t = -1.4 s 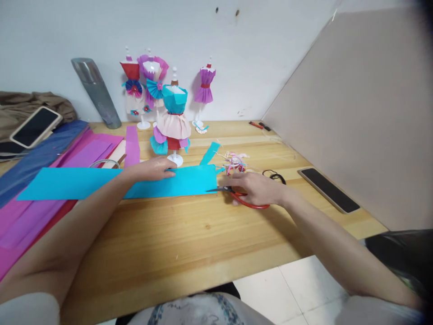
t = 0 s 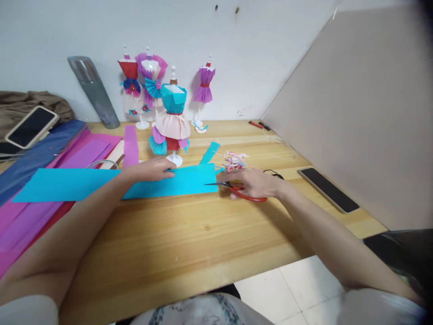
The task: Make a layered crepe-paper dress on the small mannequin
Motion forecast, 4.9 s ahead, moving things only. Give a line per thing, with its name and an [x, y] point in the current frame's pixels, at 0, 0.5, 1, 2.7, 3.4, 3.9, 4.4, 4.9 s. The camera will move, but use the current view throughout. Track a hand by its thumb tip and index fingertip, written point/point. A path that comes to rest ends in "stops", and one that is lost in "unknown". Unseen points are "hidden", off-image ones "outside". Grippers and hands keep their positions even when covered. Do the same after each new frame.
red-handled scissors: hidden hidden [231, 186] hidden [218, 185] stops
long turquoise crepe-paper strip: [98, 181] [102, 182] [104, 183] [90, 190] stops
left hand: [174, 175]/[168, 177] [184, 176]/[175, 176] [196, 174]/[190, 176] [181, 172]/[171, 168] stops

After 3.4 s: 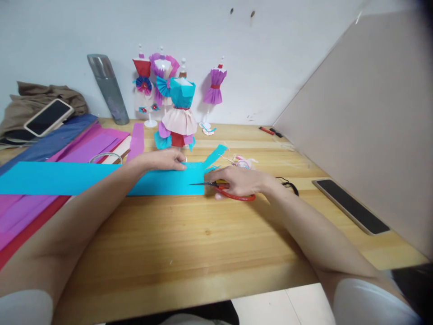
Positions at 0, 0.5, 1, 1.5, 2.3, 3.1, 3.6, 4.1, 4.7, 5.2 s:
left hand: [185, 169]/[174, 165] [185, 170]/[175, 166] [185, 170]/[174, 166] [185, 170]/[175, 165] [185, 170]/[174, 166] [191, 169]/[185, 168] [187, 166]/[181, 169] [188, 165]/[185, 166] stops
right hand: [214, 197]/[209, 191] [213, 198]/[212, 193] [213, 197]/[210, 191] [215, 199]/[210, 192] [213, 194]/[204, 183] stops

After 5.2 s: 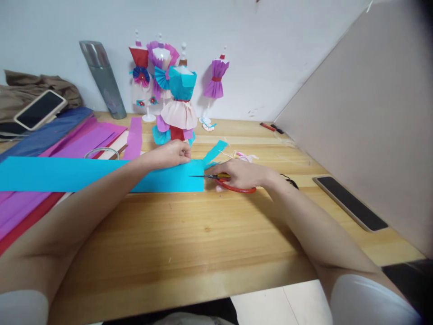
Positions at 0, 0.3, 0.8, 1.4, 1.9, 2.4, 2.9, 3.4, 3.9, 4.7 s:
red-handled scissors: [223, 181] [222, 181] [223, 181] [221, 181] [214, 181] [211, 181] [211, 180] [211, 181] [211, 181] [203, 183]
long turquoise crepe-paper strip: [88, 174] [88, 174] [89, 174] [89, 174] [86, 174] [85, 175] [85, 175] [84, 172] [80, 170] [77, 172]
left hand: [187, 160]/[185, 162] [187, 161]/[185, 163] [186, 162]/[184, 163] [187, 161]/[185, 161] [187, 160]/[185, 161] [187, 160]/[184, 162] [187, 160]/[184, 162] [184, 167]/[180, 165] [176, 166]/[170, 164] [176, 166]/[172, 165]
right hand: [215, 190]/[203, 179] [214, 190]/[205, 180] [215, 188]/[204, 179] [214, 190]/[203, 177] [205, 189]/[208, 185] [202, 189]/[206, 185] [202, 188]/[210, 185] [206, 185]/[210, 186] [202, 189]/[207, 183] [193, 189]/[204, 186]

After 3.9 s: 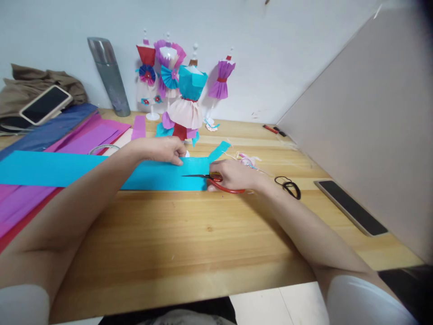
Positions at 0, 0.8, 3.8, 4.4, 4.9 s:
red-handled scissors: [214, 181] [206, 183] [205, 182] [198, 168] [189, 152]
long turquoise crepe-paper strip: [87, 166] [84, 168] [72, 166] [68, 168] [64, 168]
left hand: [180, 165]/[174, 163] [180, 165]/[177, 164] [155, 166]/[150, 163] [155, 166]/[153, 162] [158, 167]/[151, 159]
right hand: [205, 188]/[210, 183] [196, 189]/[207, 186] [198, 187]/[199, 182] unknown

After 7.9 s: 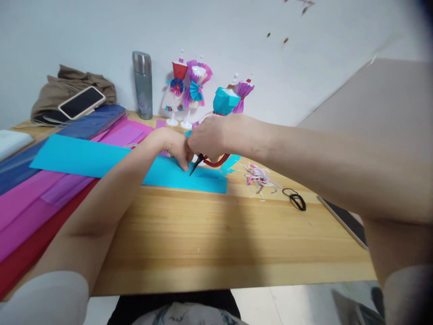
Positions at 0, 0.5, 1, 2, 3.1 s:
red-handled scissors: hidden hidden [205, 160] [224, 180] [214, 180]
long turquoise crepe-paper strip: [108, 160] hidden hidden [118, 162] [116, 163]

